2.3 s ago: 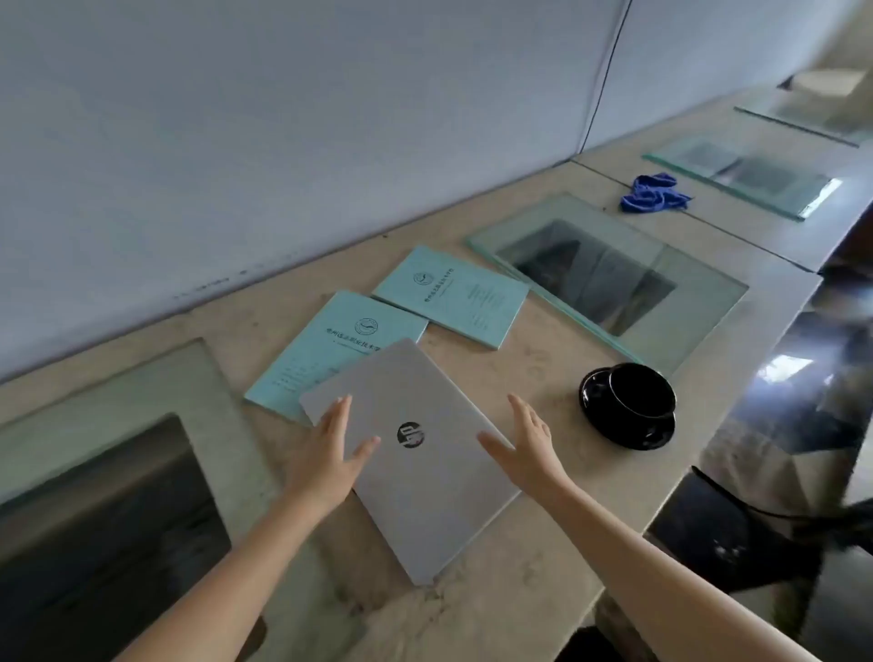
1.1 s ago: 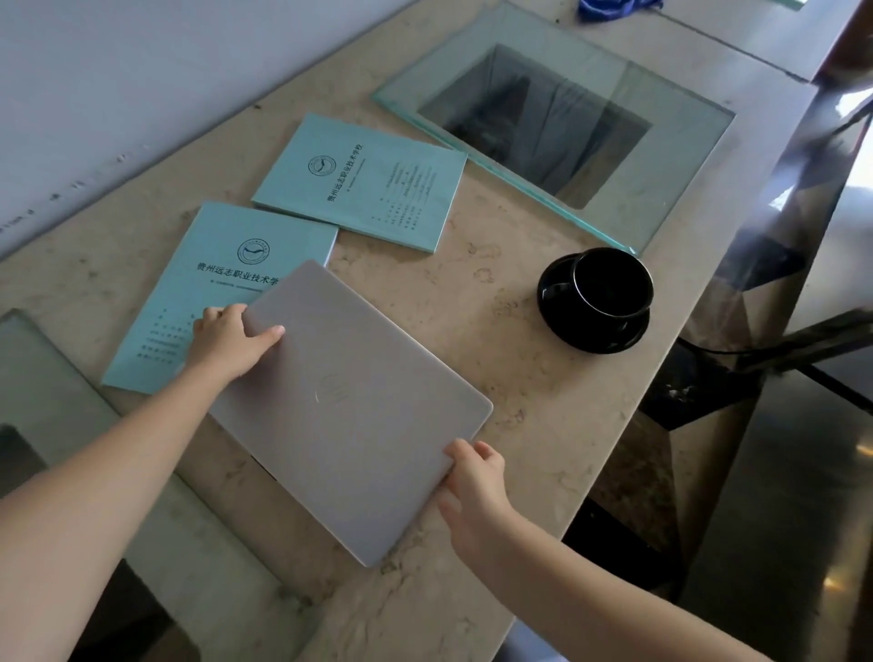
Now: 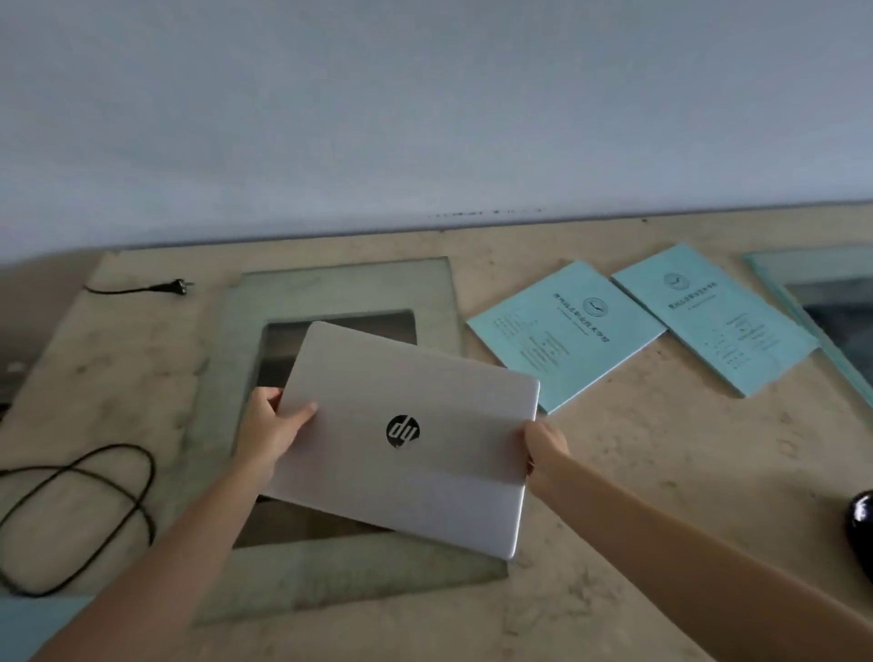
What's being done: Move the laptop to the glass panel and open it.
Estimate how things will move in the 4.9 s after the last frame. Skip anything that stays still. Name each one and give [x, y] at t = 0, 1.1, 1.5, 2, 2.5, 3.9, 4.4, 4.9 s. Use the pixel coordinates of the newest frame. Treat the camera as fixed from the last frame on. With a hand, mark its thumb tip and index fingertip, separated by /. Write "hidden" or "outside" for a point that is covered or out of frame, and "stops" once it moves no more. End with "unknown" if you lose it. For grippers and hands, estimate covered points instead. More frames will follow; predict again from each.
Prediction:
silver HP laptop: [405, 437] [332, 433] [332, 435] [326, 432] [327, 431] [324, 429] [325, 431] [327, 414]
left hand: [315, 404]/[285, 395] [230, 440]/[232, 434] [233, 440]/[236, 444] [271, 506]/[213, 434] [253, 523]/[214, 450] [233, 519]/[212, 446] [239, 511]/[219, 449] [241, 516]/[216, 422]
right hand: [524, 440]/[512, 430] [432, 400]/[436, 398] [423, 398]/[428, 406] [312, 498]/[339, 423] [318, 513]/[310, 447] [314, 507]/[303, 479] [302, 466]/[289, 446] [278, 330]/[282, 328]

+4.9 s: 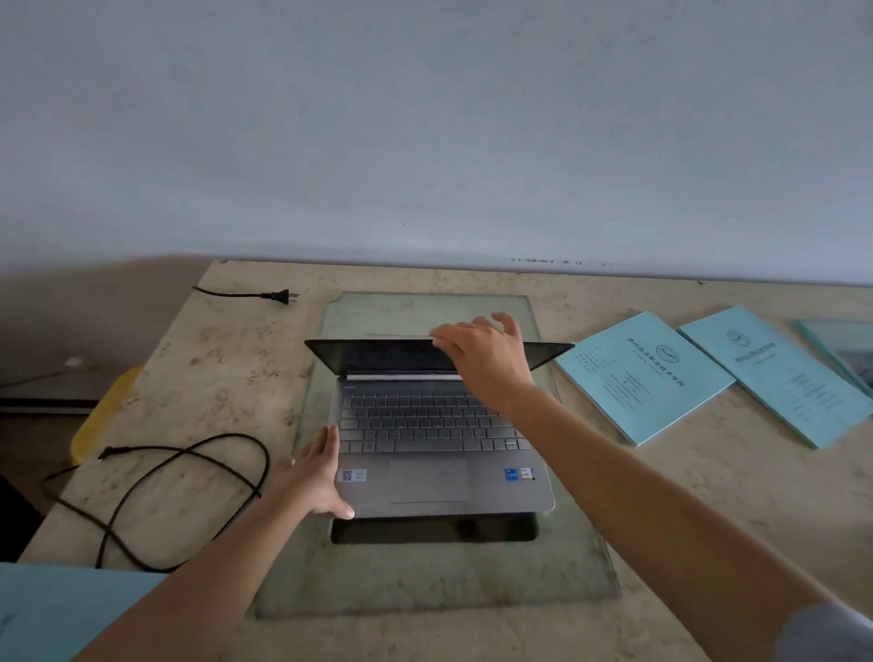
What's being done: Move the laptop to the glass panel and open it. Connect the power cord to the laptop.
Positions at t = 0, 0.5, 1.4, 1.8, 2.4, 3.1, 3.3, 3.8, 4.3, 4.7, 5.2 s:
silver HP laptop: [439, 423] [434, 399] [434, 393] stops
black power cord with adapter and plug: [184, 452] [184, 452] [184, 452] [184, 452] [184, 452] [270, 441] [313, 425] [423, 437] [546, 494] [529, 484] [515, 479]
left hand: [353, 514]/[331, 421] [353, 514]/[333, 411] [352, 516]/[333, 412] [352, 504]/[310, 426] [152, 604]/[85, 585] [161, 598]/[95, 579] [204, 555]/[145, 530] [350, 460]/[322, 415] [452, 449]/[438, 398] [517, 450]/[513, 379] [522, 460]/[512, 382]
right hand: [439, 334]/[432, 335] [439, 274]/[439, 296] [440, 254]/[454, 274] [422, 262]/[418, 249] [207, 495]/[207, 484] [264, 442]/[261, 446] [301, 429]/[284, 417] [436, 383]/[420, 388] [577, 403]/[555, 411] [554, 393]/[549, 394] [542, 396]/[553, 402]

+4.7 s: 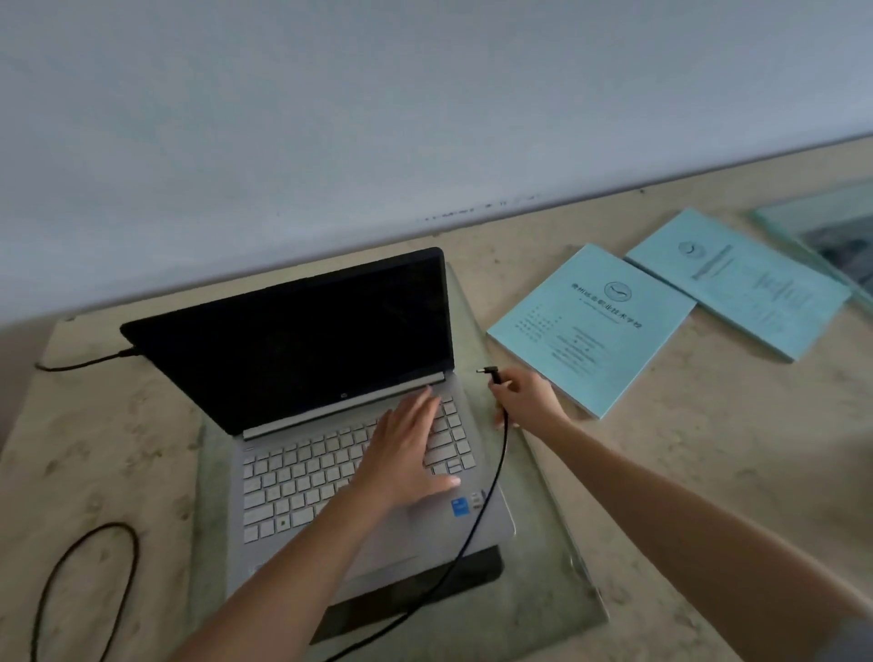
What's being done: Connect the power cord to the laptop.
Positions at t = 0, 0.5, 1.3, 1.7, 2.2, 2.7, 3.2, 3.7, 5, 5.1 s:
black power cord with adapter and plug: [491, 491] [473, 490] [472, 491] [480, 490] [475, 488] [482, 493] [485, 495] [480, 489] stops
right hand: [494, 385]/[488, 388] [483, 388]/[495, 396] [490, 387]/[485, 363] [477, 370]/[475, 375] [471, 365]/[469, 371] [474, 376]/[472, 380] [473, 387]/[469, 384] stops

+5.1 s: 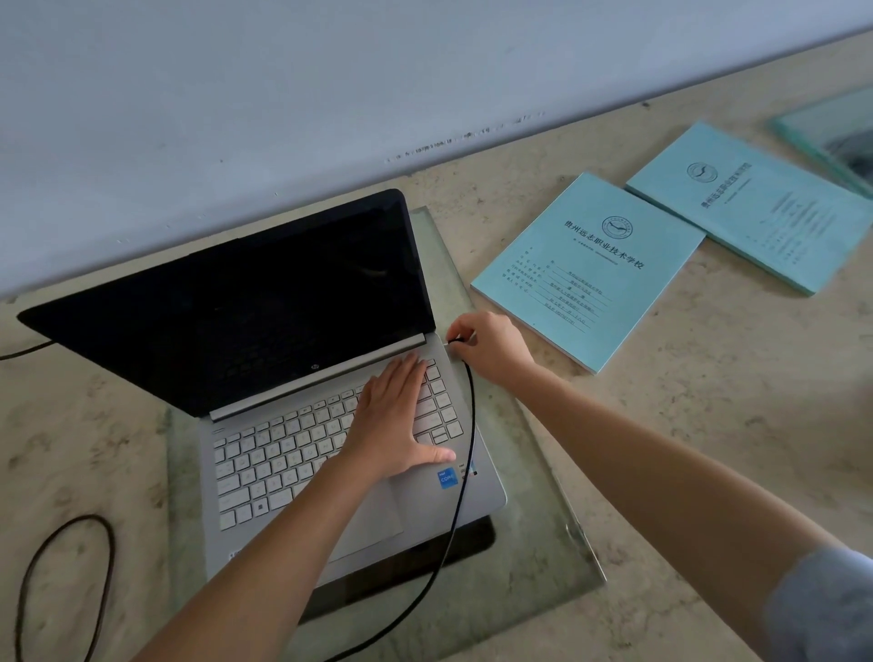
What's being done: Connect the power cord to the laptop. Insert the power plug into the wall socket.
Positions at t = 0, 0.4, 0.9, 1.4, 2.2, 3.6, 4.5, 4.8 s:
black power cord with adapter and plug: [472, 444] [466, 446] [467, 445] [195, 556] stops
left hand: [458, 451]/[422, 350] [457, 449]/[419, 348] [460, 449]/[421, 346] [440, 490]/[389, 395] outside outside outside [11, 422]/[37, 363]
right hand: [455, 345]/[450, 340] [461, 348]/[453, 334] [463, 349]/[448, 335] [426, 404]/[429, 352] outside outside outside outside/[38, 492]

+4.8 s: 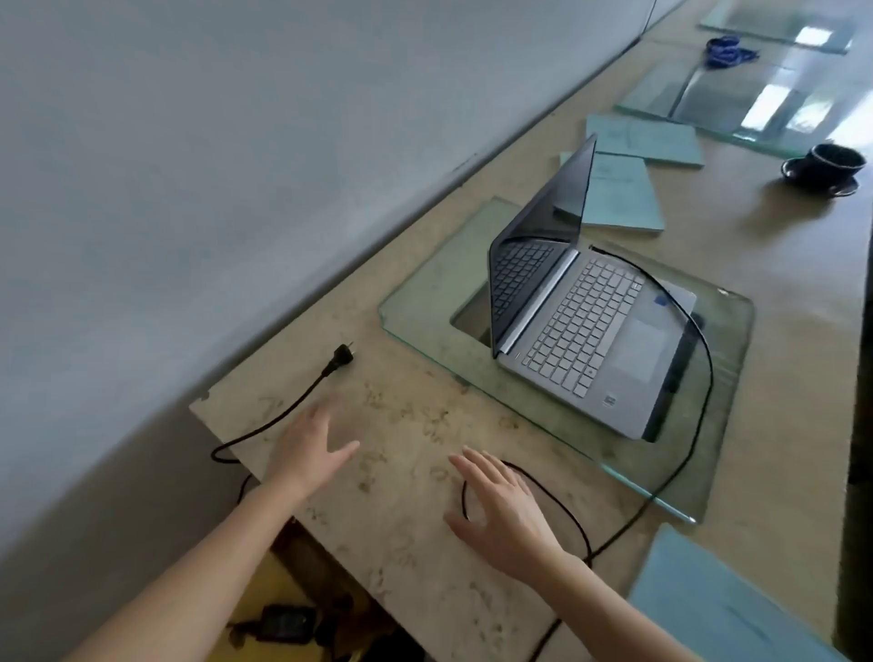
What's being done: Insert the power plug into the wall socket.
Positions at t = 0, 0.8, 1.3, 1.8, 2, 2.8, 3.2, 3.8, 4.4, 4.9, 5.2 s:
black power cord with adapter and plug: [589, 557] [259, 402] outside outside outside outside outside outside stops
left hand: [361, 438]/[334, 393] [273, 391]/[269, 390] outside outside outside outside outside outside stops
right hand: [446, 510]/[450, 451] [355, 477]/[356, 426] [78, 656]/[55, 589] outside outside outside outside outside [96, 650]/outside [88, 639]/[70, 661] [83, 647]/[71, 661]

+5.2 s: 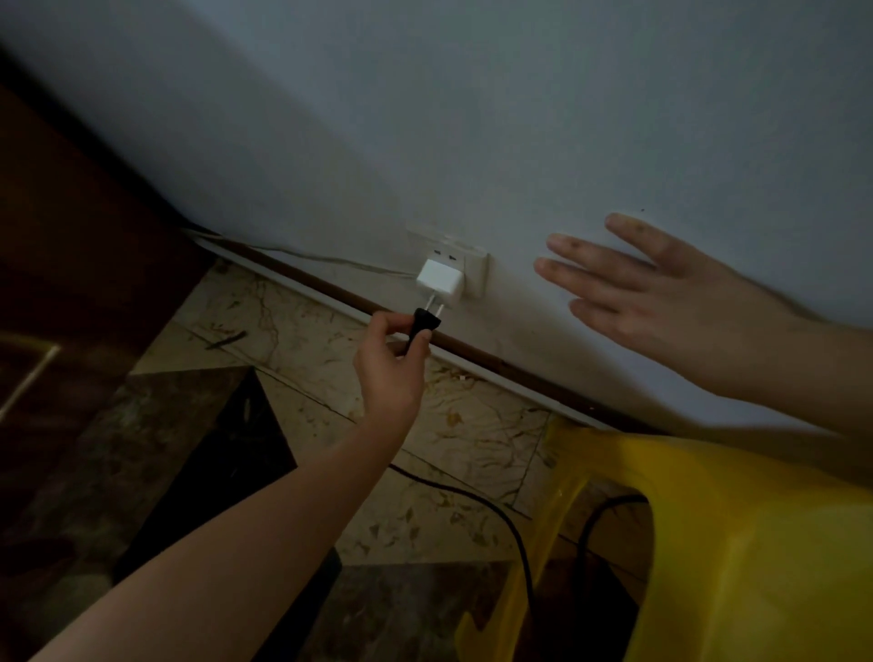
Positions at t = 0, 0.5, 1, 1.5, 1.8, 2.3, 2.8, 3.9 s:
right hand: [643, 306]/[574, 288] [660, 301]/[587, 281] [660, 314]/[582, 290] [664, 310]/[588, 283] [658, 319]/[588, 286] stops

